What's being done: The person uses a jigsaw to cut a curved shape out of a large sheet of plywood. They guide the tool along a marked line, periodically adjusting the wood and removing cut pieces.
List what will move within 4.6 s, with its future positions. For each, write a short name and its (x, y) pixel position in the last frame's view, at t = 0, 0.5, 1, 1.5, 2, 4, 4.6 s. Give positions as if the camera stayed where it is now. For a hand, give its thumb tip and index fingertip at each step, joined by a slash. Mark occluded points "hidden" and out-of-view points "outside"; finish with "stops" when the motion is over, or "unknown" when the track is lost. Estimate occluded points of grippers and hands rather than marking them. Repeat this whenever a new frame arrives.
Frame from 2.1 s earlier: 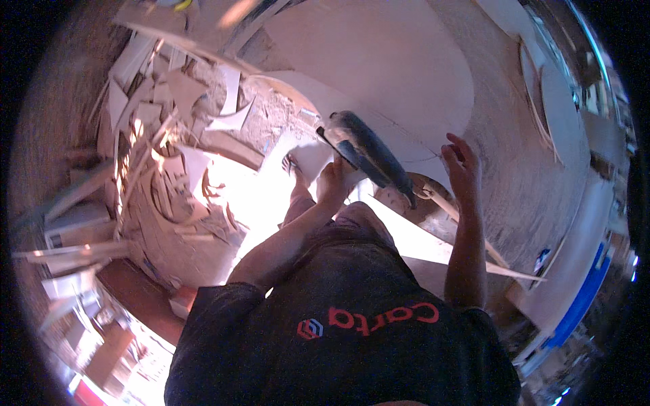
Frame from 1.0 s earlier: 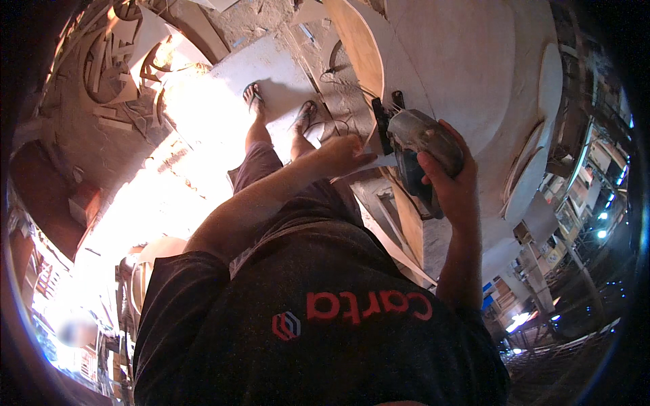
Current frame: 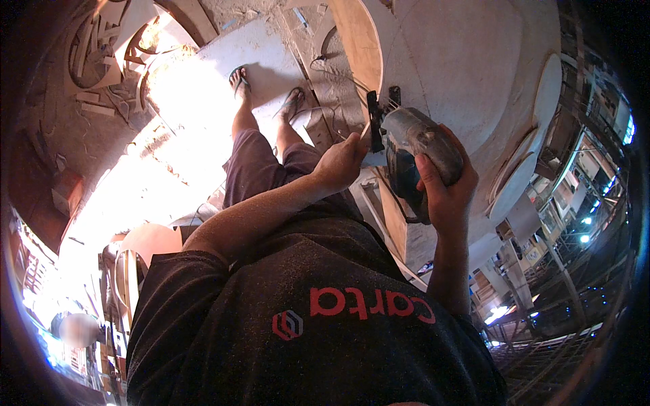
dusty grey and teal jigsaw: (415, 152) (416, 152) (416, 147) (416, 144) (415, 141) (401, 147) (407, 158)
left hand: (364, 149)/(357, 147) (364, 150)/(359, 150) (364, 154)/(358, 151) (364, 156)/(358, 152) (364, 155)/(357, 153) (362, 17)/(345, 8) (367, 36)/(352, 30)
right hand: (421, 156)/(436, 132) (421, 155)/(437, 130) (423, 150)/(439, 125) (422, 146)/(438, 123) (422, 141)/(440, 119) (415, 148)/(430, 127) (413, 164)/(429, 142)

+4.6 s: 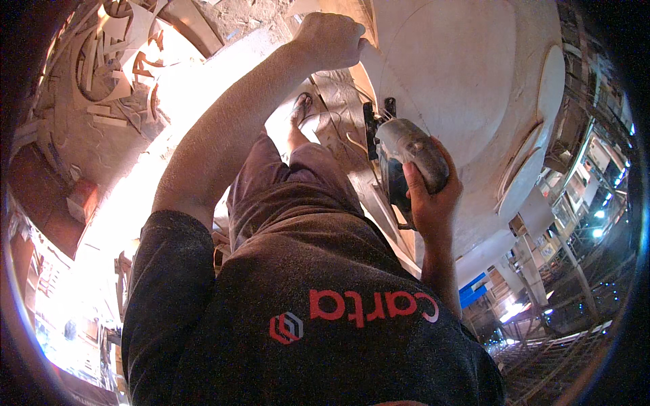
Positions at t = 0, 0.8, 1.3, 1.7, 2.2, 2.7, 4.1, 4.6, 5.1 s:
right hand: (408, 165)/(425, 143) (407, 165)/(427, 144) (411, 159)/(428, 140) (410, 161)/(425, 143) (406, 165)/(425, 150) (406, 169)/(427, 152) (409, 160)/(430, 138) (409, 155)/(431, 136) (412, 150)/(432, 132)

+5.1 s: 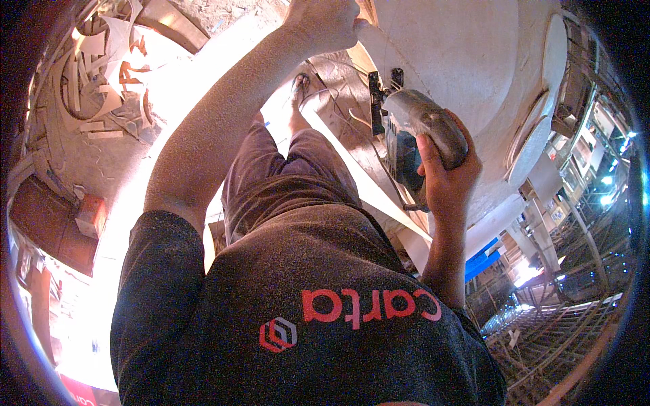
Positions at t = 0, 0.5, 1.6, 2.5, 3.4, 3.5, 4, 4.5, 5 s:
dusty grey and teal jigsaw: (416, 136) (419, 133) (418, 129) (417, 119) (407, 121) (406, 130) (410, 148) stops
large rounded plywood sheet: (442, 53) (444, 49) (444, 44) (443, 43) (436, 33) (434, 39) (435, 50) (435, 55) (435, 57)
left hand: (359, 24)/(338, 24) (361, 25)/(340, 25) (364, 30)/(343, 28) (359, 28)/(341, 27) (363, 21)/(333, 21) (361, 31)/(334, 34) (367, 63)/(342, 63) (373, 65)/(347, 69) (372, 64)/(347, 68)
right hand: (422, 135)/(441, 113) (421, 140)/(441, 114) (422, 133)/(443, 110) (424, 115)/(442, 96) (405, 118)/(424, 92) (405, 131)/(426, 105) (408, 153)/(429, 125) (415, 153)/(430, 130) (418, 155)/(434, 130)

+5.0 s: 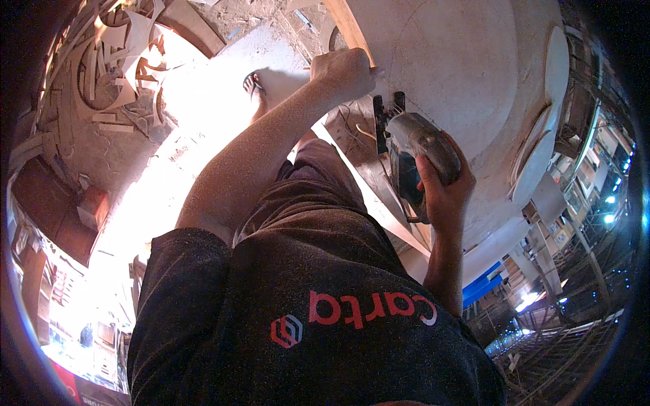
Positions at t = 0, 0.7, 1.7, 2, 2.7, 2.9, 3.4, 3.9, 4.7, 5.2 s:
dusty grey and teal jigsaw: (416, 154) (421, 149) (420, 141) (420, 139) (417, 137) (417, 137) (417, 135) (418, 134) (412, 142) (408, 147)
large rounded plywood sheet: (439, 66) (441, 62) (441, 59) (441, 60) (440, 62) (439, 62) (440, 62) (441, 62) (439, 55) (435, 45)
left hand: (379, 72)/(355, 75) (377, 72)/(356, 72) (378, 73)/(359, 74) (381, 72)/(357, 78) (376, 73)/(359, 81) (376, 71)/(359, 81) (376, 67)/(357, 82) (376, 68)/(359, 82) (381, 72)/(350, 85) (250, 87)/(251, 84)
right hand: (421, 157)/(437, 134) (426, 147)/(441, 126) (426, 140)/(441, 118) (426, 139)/(439, 121) (428, 133)/(439, 116) (428, 132)/(440, 117) (428, 129)/(440, 113) (428, 127)/(439, 113) unknown

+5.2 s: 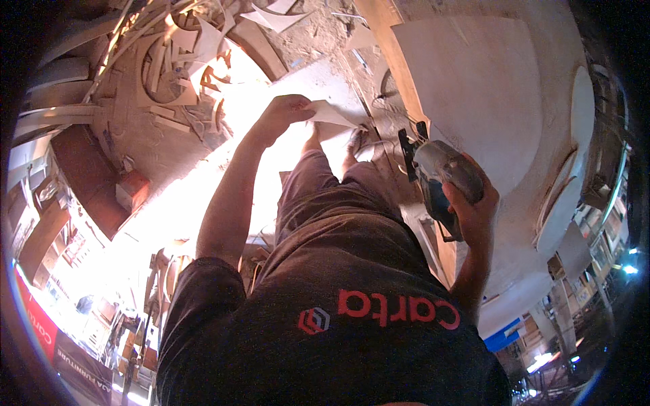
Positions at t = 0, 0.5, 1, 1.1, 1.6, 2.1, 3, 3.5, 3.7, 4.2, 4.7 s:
dusty grey and teal jigsaw: (442, 180) (444, 197) (457, 202) (465, 203) (498, 225) (498, 258) (459, 321) (468, 311) (472, 309) (503, 284) (460, 218)
large rounded plywood sheet: (469, 91) (469, 91) (469, 91) (469, 91) (469, 91) (469, 106) (550, 119) (535, 114) (509, 114) (467, 94) (462, 108)
small triangular plywood offcut: (328, 114) (306, 76) (298, 74) (301, 74) (269, 61) (269, 61) hidden hidden hidden hidden hidden
left hand: (315, 112)/(316, 110) (293, 91)/(295, 76) (298, 93)/(306, 87) (307, 102)/(311, 89) (294, 78)/(281, 71) (418, 80)/(413, 83) (573, 78)/(567, 90) (534, 61)/(532, 72) (462, 60)/(467, 67) (402, 111)/(404, 113) (370, 62)/(347, 63)
right hand: (449, 184)/(463, 157) (445, 211)/(462, 180) (465, 217)/(483, 186) (474, 218)/(490, 190) (515, 241)/(526, 222) (513, 279)/(515, 270) (463, 337)/(463, 334) (473, 327)/(474, 322) (478, 327)/(477, 322) (514, 305)/(518, 295) (464, 229)/(480, 203)

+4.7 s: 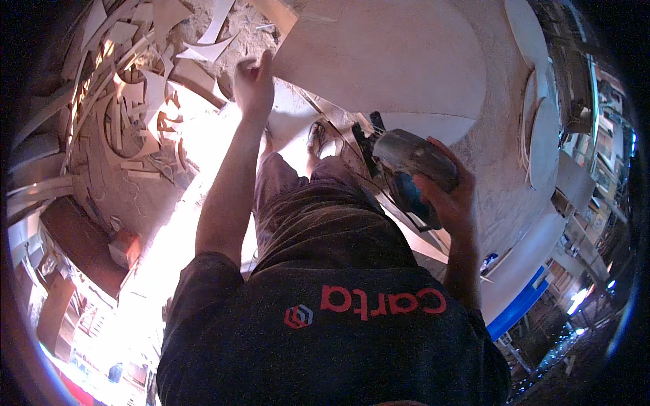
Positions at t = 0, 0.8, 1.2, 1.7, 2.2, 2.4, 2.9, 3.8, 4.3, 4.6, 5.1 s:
dusty grey and teal jigsaw: (409, 167) (398, 149) (400, 146) (400, 145) (398, 142) (398, 142) stops
left hand: (273, 55)/(257, 65) (310, 55)/(289, 60) (311, 50)/(296, 61) (313, 50)/(297, 60) (312, 51)/(296, 61) (312, 50)/(296, 61) (316, 53)/(299, 61) (312, 59)/(291, 66) stops
right hand: (417, 176)/(428, 144) (400, 154)/(408, 123) (401, 149)/(410, 119) (401, 148)/(411, 118) (400, 146)/(408, 115) (398, 145)/(407, 116) (397, 145)/(407, 117) (394, 153)/(407, 122) (392, 152)/(408, 122) (393, 150)/(409, 123) (392, 146)/(408, 120)

